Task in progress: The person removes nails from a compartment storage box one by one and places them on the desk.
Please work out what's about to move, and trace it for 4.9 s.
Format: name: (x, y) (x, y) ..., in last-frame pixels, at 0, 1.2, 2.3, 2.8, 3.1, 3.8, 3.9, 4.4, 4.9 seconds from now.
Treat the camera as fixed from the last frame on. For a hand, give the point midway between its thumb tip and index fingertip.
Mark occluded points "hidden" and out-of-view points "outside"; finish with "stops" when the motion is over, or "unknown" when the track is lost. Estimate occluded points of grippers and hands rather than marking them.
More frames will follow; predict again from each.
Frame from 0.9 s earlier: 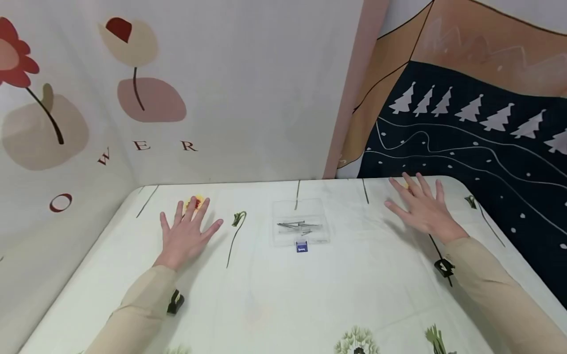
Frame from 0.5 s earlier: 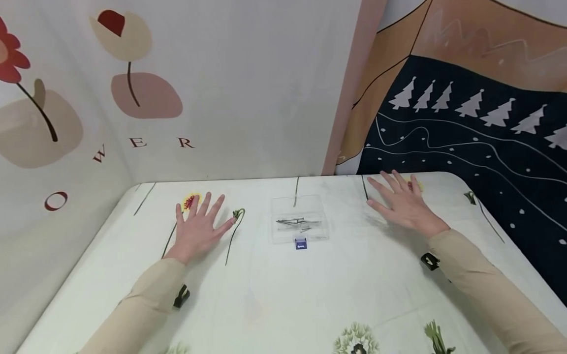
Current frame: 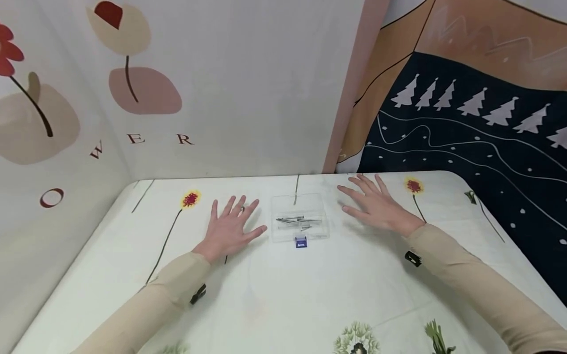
long metal nail: hidden hidden hidden hidden hidden (312, 216) (313, 214) (318, 209) (327, 208)
left hand: (252, 216) (284, 218) stops
right hand: (333, 197) (304, 216) (302, 219) (300, 219) (299, 219) (300, 217) (301, 214) (308, 210) (318, 211)

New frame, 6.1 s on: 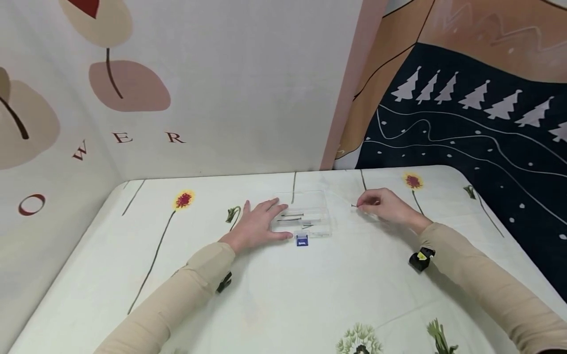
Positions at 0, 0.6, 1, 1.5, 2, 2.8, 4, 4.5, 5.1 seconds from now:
right hand: (352, 208) (355, 203) (353, 200) (351, 199) (351, 195) (332, 197) (293, 212) (290, 220) (290, 221)

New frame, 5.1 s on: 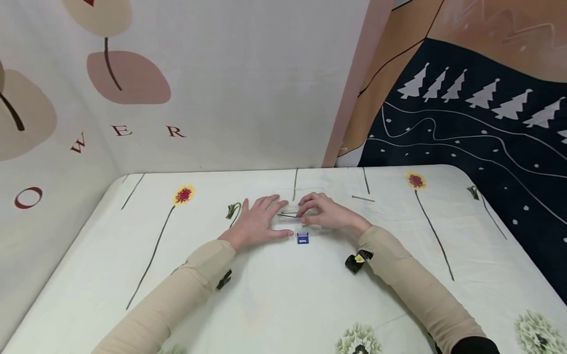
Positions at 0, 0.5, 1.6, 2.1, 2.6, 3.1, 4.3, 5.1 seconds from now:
long metal nail: hidden (288, 213) (348, 205) (367, 204) (375, 197) (370, 197) hidden (370, 199)
right hand: (291, 219) (288, 217) (351, 203) (372, 202) (379, 195) (375, 196) (339, 198) (303, 221)

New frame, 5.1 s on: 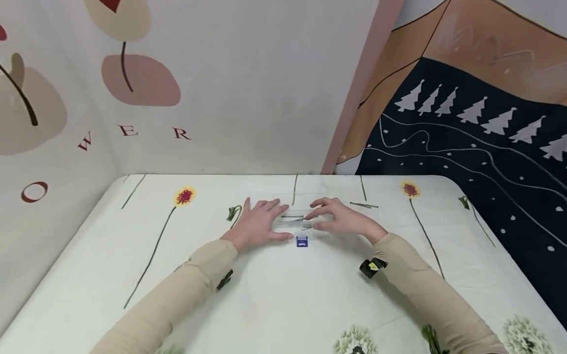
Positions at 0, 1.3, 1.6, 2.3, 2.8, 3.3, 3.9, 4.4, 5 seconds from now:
long metal nail: (306, 218) (306, 218) (305, 218) (305, 219) (305, 218) (306, 216) (314, 211) (321, 205) (344, 198)
right hand: (303, 224) (297, 224) (296, 224) (294, 223) (294, 221) (298, 217) (304, 212) (310, 207) (336, 200)

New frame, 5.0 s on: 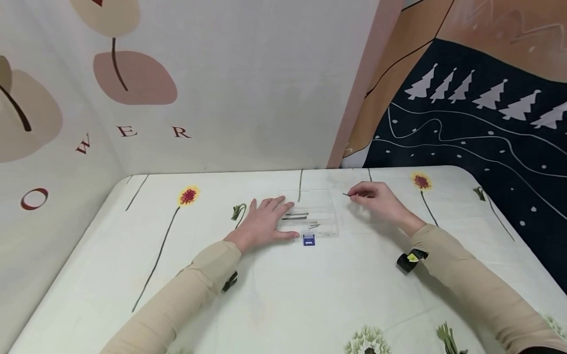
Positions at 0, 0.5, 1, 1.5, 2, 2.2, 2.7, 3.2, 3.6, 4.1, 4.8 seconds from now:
long metal nail: (352, 195) (372, 188) (380, 193) stops
right hand: (343, 196) (363, 190) (371, 193) (374, 188) (350, 195) (332, 204) (310, 220) (305, 225) (304, 223) (304, 221) (306, 218)

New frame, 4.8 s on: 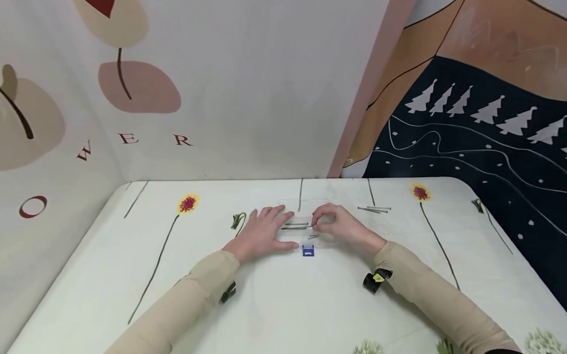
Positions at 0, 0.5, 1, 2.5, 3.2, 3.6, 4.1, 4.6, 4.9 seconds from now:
long metal nail: (303, 226) (314, 221) (328, 224) (371, 214) (378, 214) stops
right hand: (306, 227) (316, 221) (328, 224) (369, 215) (373, 209) (344, 218) (320, 219) (307, 226) (302, 228)

